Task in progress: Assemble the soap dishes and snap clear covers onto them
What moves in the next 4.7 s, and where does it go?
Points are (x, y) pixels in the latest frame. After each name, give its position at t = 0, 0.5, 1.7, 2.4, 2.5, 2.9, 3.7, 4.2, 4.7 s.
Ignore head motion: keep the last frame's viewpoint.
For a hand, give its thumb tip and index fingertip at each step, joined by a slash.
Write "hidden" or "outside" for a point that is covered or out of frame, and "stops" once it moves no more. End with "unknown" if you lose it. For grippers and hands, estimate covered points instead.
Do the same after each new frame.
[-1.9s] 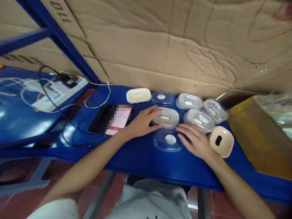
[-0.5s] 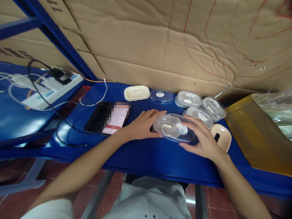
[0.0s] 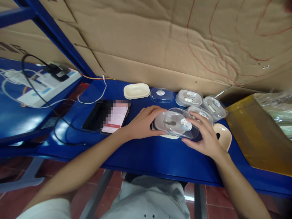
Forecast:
grey slotted soap dish tray: (168, 122) (159, 103) (168, 121) (168, 125) stops
clear cover with sticker: (181, 124) (173, 137) (158, 152) (158, 152) (158, 152) (157, 152) (171, 135) (168, 124) (167, 124)
cream soap dish base: (170, 135) (170, 135) (170, 135) (170, 135) (170, 135) (170, 135) (170, 135) (166, 126) (165, 126)
left hand: (166, 134)/(167, 112) (157, 111)/(152, 100) (163, 132)/(165, 114) (161, 135)/(165, 118) (161, 135)/(166, 118) (157, 121)/(161, 103) (158, 124)/(165, 111) (159, 136)/(167, 113) (160, 134)/(167, 114)
right hand: (183, 137)/(186, 119) (178, 149)/(176, 132) (181, 135)/(177, 128) (179, 137)/(177, 133) (178, 137)/(176, 133) (165, 168)/(160, 148) (175, 146)/(176, 134) (172, 136)/(173, 123) (171, 137)/(167, 123)

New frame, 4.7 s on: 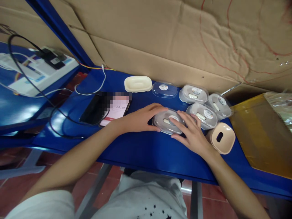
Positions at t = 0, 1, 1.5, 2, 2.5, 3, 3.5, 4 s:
grey slotted soap dish tray: (168, 121) (167, 121) (167, 120) (167, 123) (177, 120) (185, 111) stops
clear cover with sticker: (169, 120) (168, 121) (168, 120) (168, 122) (178, 119) (186, 110) stops
cream soap dish base: (167, 122) (165, 122) (165, 121) (166, 123) (177, 120) (186, 113) stops
cream soap dish base: (138, 84) (138, 84) (138, 84) (138, 84) (138, 84) (138, 84) (138, 84) (142, 89)
peach slotted soap dish tray: (222, 137) (222, 137) (222, 137) (222, 137) (222, 137) (222, 137) (218, 149) (220, 157)
left hand: (161, 131)/(170, 110) (157, 130)/(168, 111) (158, 131)/(168, 110) (159, 131)/(168, 112) (163, 128)/(170, 111) (158, 115)/(163, 102) (152, 108)/(154, 95) (150, 106)/(152, 94)
right hand: (172, 134)/(170, 119) (172, 133)/(164, 122) (171, 133)/(168, 120) (169, 137)/(167, 121) (180, 131)/(180, 117) (185, 121)/(189, 108) (208, 126)/(220, 110) (209, 168)/(213, 161)

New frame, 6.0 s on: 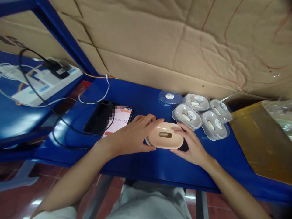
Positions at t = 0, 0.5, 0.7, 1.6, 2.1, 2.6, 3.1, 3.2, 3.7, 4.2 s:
clear cover with sticker: (170, 99) (170, 99) (170, 99) (170, 99) (170, 99) (166, 101) (169, 137) (169, 137) (170, 135) (169, 133)
left hand: (152, 146)/(163, 121) (150, 145)/(158, 125) (150, 147)/(158, 126) (151, 148)/(160, 126) (162, 114)/(168, 102) (164, 112)/(163, 98) (160, 146)/(166, 128) (159, 145)/(167, 128) (162, 144)/(171, 129) (163, 143)/(170, 129)
right hand: (172, 148)/(173, 132) (170, 148)/(170, 129) (170, 148)/(166, 134) (178, 142)/(178, 127) (174, 148)/(169, 139) (181, 144)/(177, 135) (176, 150)/(173, 134) (176, 149)/(173, 134) (175, 147)/(173, 135) (174, 145)/(171, 134)

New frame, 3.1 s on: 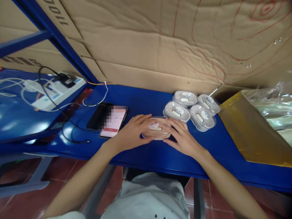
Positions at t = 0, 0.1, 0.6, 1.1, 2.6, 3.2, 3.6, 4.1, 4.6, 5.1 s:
grey slotted soap dish tray: (177, 113) (177, 113) (177, 113) (177, 113) (175, 112) (158, 138) (162, 140) (163, 133) (161, 125) (160, 117)
clear cover with sticker: (177, 111) (177, 111) (177, 111) (177, 111) (177, 110) (166, 120) (168, 113) (165, 112) (163, 109) (163, 109)
clear cover with sticker: (156, 127) (157, 127) (158, 126) (159, 125) (158, 92) stops
peach slotted soap dish tray: (156, 130) (157, 130) (158, 128) (158, 127) (159, 95) (157, 95) stops
left hand: (151, 137)/(156, 121) (151, 136)/(157, 121) (153, 136)/(160, 121) (155, 135)/(160, 122) (162, 100)/(161, 89) (158, 126)/(164, 114) (155, 156)/(163, 140) (160, 147)/(162, 136) (159, 139)/(162, 125) (158, 130)/(160, 119)
right hand: (165, 140)/(160, 124) (165, 139)/(161, 125) (165, 137)/(161, 126) (164, 135)/(160, 125) (176, 123)/(176, 114) (169, 133)/(169, 126) (175, 124)/(172, 120) (175, 124)/(170, 118) (176, 121)/(172, 118) (167, 135)/(169, 135)

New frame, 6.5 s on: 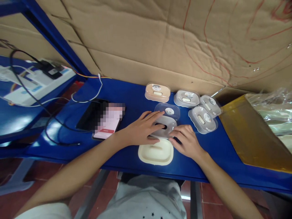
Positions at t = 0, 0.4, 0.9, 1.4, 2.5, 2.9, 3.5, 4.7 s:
grey slotted soap dish tray: (162, 127) (162, 128) (159, 125) (159, 127) (154, 111) stops
cream soap dish base: (156, 151) (156, 151) (150, 149) (151, 151) (156, 133) (153, 131) (155, 131) (151, 133)
clear cover with sticker: (157, 91) (157, 91) (157, 91) (157, 91) (157, 91) (157, 91) (157, 91) (161, 82)
grey slotted soap dish tray: (203, 120) (203, 120) (195, 119) (188, 122) (185, 118) (181, 120) (203, 107) (207, 117)
clear cover with sticker: (204, 119) (204, 119) (197, 117) (194, 117) (208, 128) stops
cream soap dish base: (201, 120) (201, 120) (195, 121) (188, 123) (179, 126) (176, 128) (176, 128) (181, 116)
left hand: (157, 139)/(163, 128) (158, 140)/(163, 129) (153, 137)/(162, 131) (157, 140)/(161, 131) (162, 129)/(167, 121) (165, 135)/(170, 130) (161, 129)/(167, 126) (164, 89)/(160, 75)
right hand: (170, 138)/(169, 137) (170, 136)/(168, 134) (193, 119)/(195, 112) (192, 119)/(194, 110) (185, 124)/(181, 118) (184, 126)/(181, 120) (201, 119)/(199, 111) (180, 125)/(180, 116)

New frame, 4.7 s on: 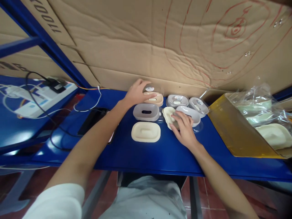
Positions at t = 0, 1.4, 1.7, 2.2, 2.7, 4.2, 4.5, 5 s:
clear cover with sticker: (152, 89) (153, 98) (153, 100) (153, 102) (152, 104) (152, 93) stops
cream soap dish base: (171, 117) (170, 117) (170, 117) (170, 117) (176, 127) stops
left hand: (156, 95)/(152, 84) (157, 100)/(157, 103) (166, 102)/(162, 100) (154, 98)/(157, 97) (145, 103)/(148, 94) unknown
right hand: (171, 125)/(170, 117) (167, 129)/(165, 121) (167, 129)/(165, 121) (167, 129)/(166, 121) (164, 109)/(161, 105) (158, 105)/(156, 97) stops

